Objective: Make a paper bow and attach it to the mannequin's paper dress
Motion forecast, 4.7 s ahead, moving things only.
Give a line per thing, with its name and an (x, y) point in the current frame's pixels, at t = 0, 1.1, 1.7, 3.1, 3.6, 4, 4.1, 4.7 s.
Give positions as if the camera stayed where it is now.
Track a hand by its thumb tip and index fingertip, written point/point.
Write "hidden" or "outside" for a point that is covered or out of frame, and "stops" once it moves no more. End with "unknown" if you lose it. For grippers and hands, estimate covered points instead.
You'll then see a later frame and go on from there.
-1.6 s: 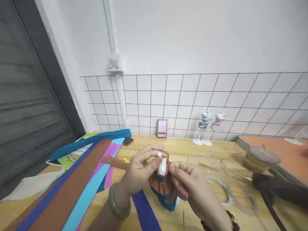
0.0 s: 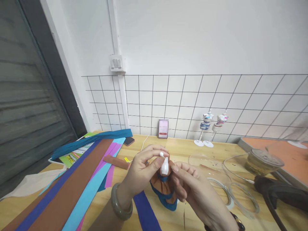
right hand: (173, 165)/(175, 181) (172, 163)/(177, 179) (172, 164)/(178, 181) (176, 167)/(182, 156) (177, 169)/(183, 155) (177, 168)/(183, 156) (177, 167)/(183, 155) (175, 166)/(180, 154)

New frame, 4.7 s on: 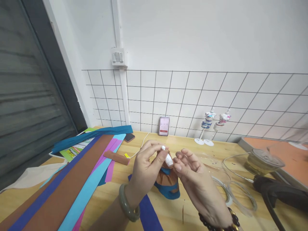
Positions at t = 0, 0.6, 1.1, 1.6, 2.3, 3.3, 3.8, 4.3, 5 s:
right hand: (178, 163)/(183, 152) (178, 164)/(183, 151) (178, 164)/(183, 152) (181, 162)/(186, 151) (175, 169)/(174, 165) (192, 153)/(191, 153) (186, 159)/(188, 153) (177, 166)/(181, 156) (173, 168)/(175, 159)

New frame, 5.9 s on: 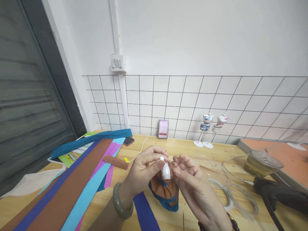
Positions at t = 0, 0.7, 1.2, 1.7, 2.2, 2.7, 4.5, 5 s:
small mannequin in brown and teal paper dress: (165, 184) (164, 185) (165, 183) (165, 184) (166, 184) (165, 183) (148, 186) (145, 183)
left hand: (164, 162)/(171, 163) (161, 158)/(170, 161) (162, 157)/(169, 159) (163, 158)/(170, 161) (163, 158)/(171, 161) (163, 156)/(170, 159) (144, 142)/(144, 150) (138, 138)/(138, 146)
right hand: (177, 168)/(181, 158) (176, 171)/(179, 159) (178, 167)/(182, 158) (177, 167)/(182, 158) (178, 166)/(183, 157) (176, 167)/(181, 158) (175, 173)/(175, 168) unknown

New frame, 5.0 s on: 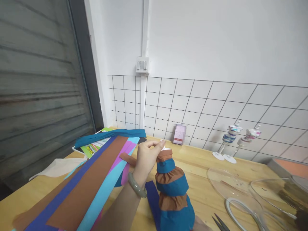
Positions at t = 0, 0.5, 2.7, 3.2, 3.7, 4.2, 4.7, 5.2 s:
small mannequin in brown and teal paper dress: (172, 189) (178, 191) (187, 183) (185, 182) (183, 184) (185, 184) (195, 189) (197, 190)
left hand: (165, 141)/(163, 149) (172, 144)/(171, 153) (191, 170)/(190, 163) (192, 173)/(192, 165) (195, 181)/(197, 164) (195, 182)/(199, 172) (189, 169)/(189, 167) (193, 180)/(190, 176)

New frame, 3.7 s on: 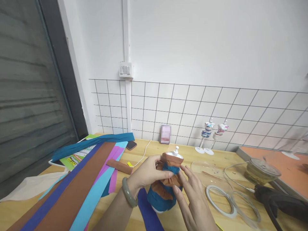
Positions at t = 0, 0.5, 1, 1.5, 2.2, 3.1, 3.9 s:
small mannequin in brown and teal paper dress: (167, 180) (167, 181) (175, 183) (176, 184) (183, 179) (182, 193) (185, 186)
left hand: (176, 176)/(178, 160) (175, 176)/(179, 167) (170, 166)/(171, 164) (174, 175)/(171, 173) (165, 155)/(165, 160) (177, 174)/(181, 179) (180, 177)/(183, 177)
right hand: (175, 190)/(176, 170) (184, 158)/(179, 151) (183, 147)/(179, 149) (179, 150)/(176, 155) (196, 136)/(189, 140) (188, 148)/(182, 151) (193, 141)/(191, 146)

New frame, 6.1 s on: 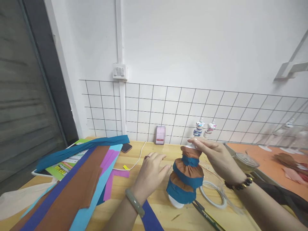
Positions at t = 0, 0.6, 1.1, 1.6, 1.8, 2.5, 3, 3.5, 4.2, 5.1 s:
small mannequin in brown and teal paper dress: (186, 175) (175, 180) (176, 181) (174, 180) (173, 181) (177, 189) (185, 190) (186, 190) (183, 191) (182, 201)
left hand: (169, 166)/(169, 158) (177, 173)/(171, 173) (176, 173)/(172, 173) (167, 157)/(171, 154) (165, 154)/(168, 149) (176, 165)/(176, 158) (183, 178)/(188, 175) (189, 179)/(189, 183) (188, 180)/(192, 178) (186, 176)/(174, 165)
right hand: (193, 141)/(188, 143) (180, 147)/(176, 152) (181, 147)/(180, 155) (181, 149)/(176, 150) (181, 149)/(174, 149) (191, 167)/(182, 166) (204, 163)/(194, 166) (201, 159)/(195, 167) (193, 158)/(185, 164) (184, 152)/(178, 156)

